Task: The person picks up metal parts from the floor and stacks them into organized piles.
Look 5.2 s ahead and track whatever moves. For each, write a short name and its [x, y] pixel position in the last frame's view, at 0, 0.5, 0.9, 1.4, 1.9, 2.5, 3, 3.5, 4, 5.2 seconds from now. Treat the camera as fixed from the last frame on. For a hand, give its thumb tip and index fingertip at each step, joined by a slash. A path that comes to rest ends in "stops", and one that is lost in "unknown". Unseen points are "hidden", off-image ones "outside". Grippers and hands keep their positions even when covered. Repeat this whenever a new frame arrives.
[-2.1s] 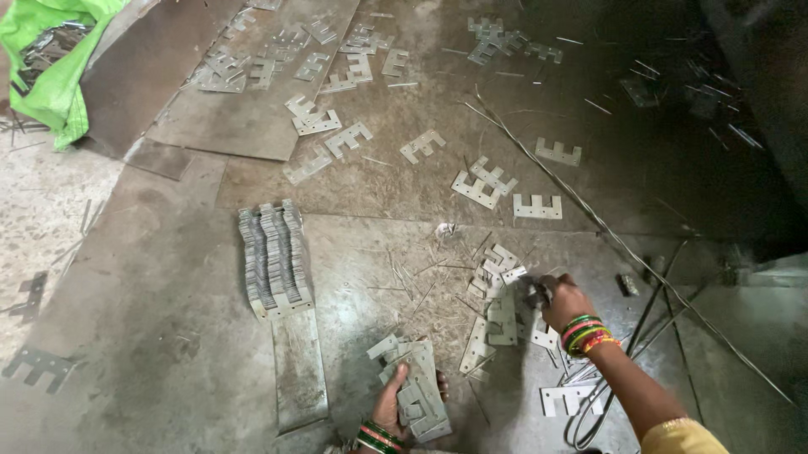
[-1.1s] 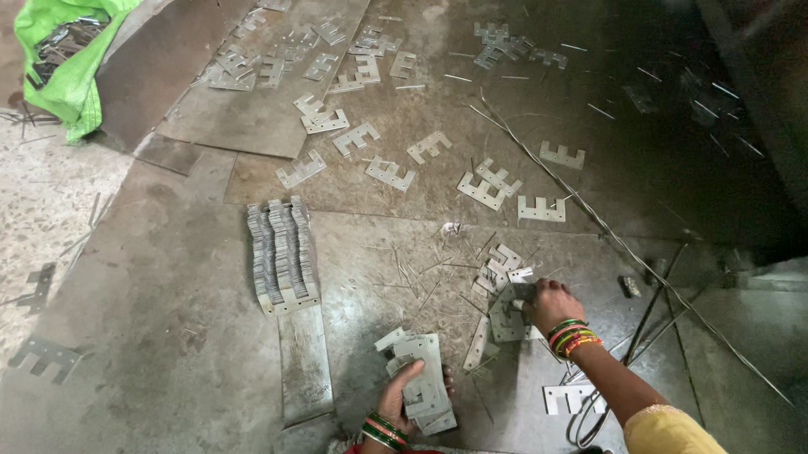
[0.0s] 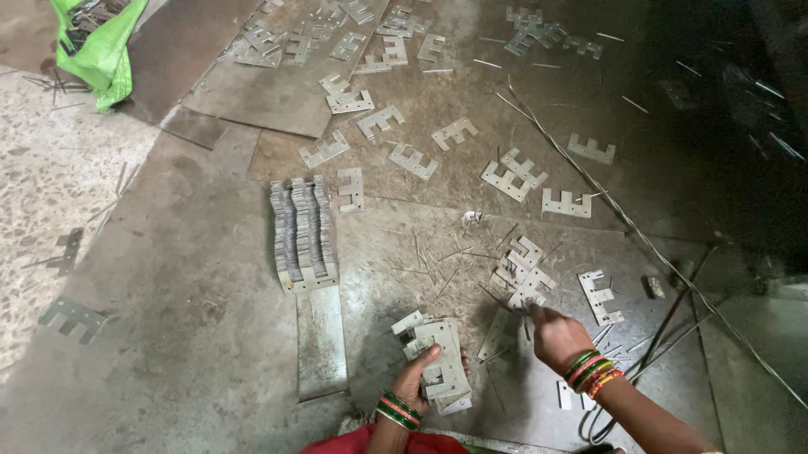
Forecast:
bunch of E-shaped metal plates: [438, 362] [436, 362] [435, 359] [441, 363] [441, 361] [442, 357] [441, 358] [441, 360] [441, 358] [413, 357]
E-shaped metal plate: [508, 304] [442, 358] [443, 354] hidden hidden hidden hidden hidden hidden hidden
E-shaped metal plate: [494, 338] [506, 335] [539, 359] [460, 369] hidden hidden hidden hidden hidden hidden
E-shaped metal plate: [529, 285] [529, 285] [529, 285] [529, 285] [529, 285] [529, 285] [529, 285] [529, 285] [473, 335] hidden
E-shaped metal plate: [524, 256] [524, 256] [524, 256] [524, 256] [513, 246] [526, 274] [442, 348] hidden hidden hidden
E-shaped metal plate: [509, 274] [509, 274] [509, 274] [509, 274] [509, 274] [509, 274] [509, 274] [502, 284] [447, 342] hidden
left hand: [436, 348]/[453, 344] [439, 354]/[452, 347] [439, 349]/[452, 345] [440, 353]/[445, 345] [435, 345]/[442, 341] [432, 346]/[441, 339] [434, 345]/[443, 342] [429, 345]/[444, 340] [428, 339]/[442, 335] [396, 344]/[420, 333]
right hand: [542, 331]/[528, 304] [532, 343]/[495, 325] [558, 354]/[549, 334] [497, 400]/[486, 386] [540, 270]/[513, 248] [536, 288]/[536, 276] [541, 296]/[524, 274] [530, 304]/[513, 279] [517, 329]/[498, 304] [472, 261]/[495, 226]

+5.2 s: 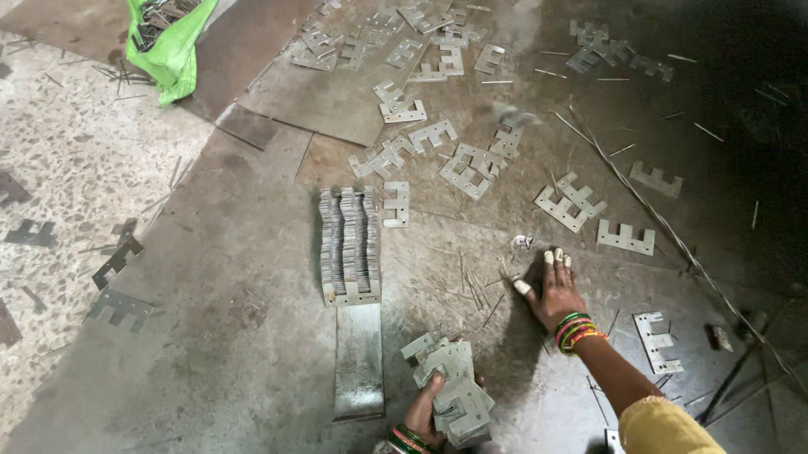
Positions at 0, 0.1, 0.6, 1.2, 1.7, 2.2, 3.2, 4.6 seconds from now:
bunch of E-shaped metal plates: [454, 388] [443, 386] [428, 387] [446, 389] [525, 412] [499, 396] [525, 394] [538, 410]
bunch of thin metal strips: [477, 290] [477, 290] [484, 279] [646, 380] stops
left hand: [439, 373]/[463, 362] [428, 370]/[454, 359] [411, 379]/[434, 363] [446, 380]/[455, 371] [507, 440]/[506, 384] [461, 356]/[476, 346] [486, 358]/[498, 333] [498, 370]/[503, 340]
right hand: [521, 290]/[548, 255] [499, 303]/[525, 266] [474, 298]/[478, 286] [532, 358]/[532, 329] [514, 439]/[547, 370] [515, 426]/[529, 365] [534, 427]/[556, 352] [548, 437]/[576, 373]

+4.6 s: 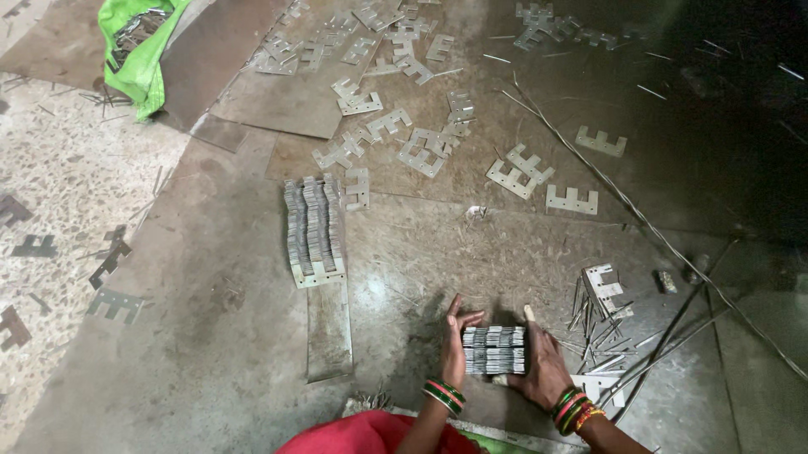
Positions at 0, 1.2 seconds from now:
bunch of E-shaped metal plates: [494, 351] [516, 350]
left hand: [450, 316]/[460, 293] [493, 366]/[499, 325]

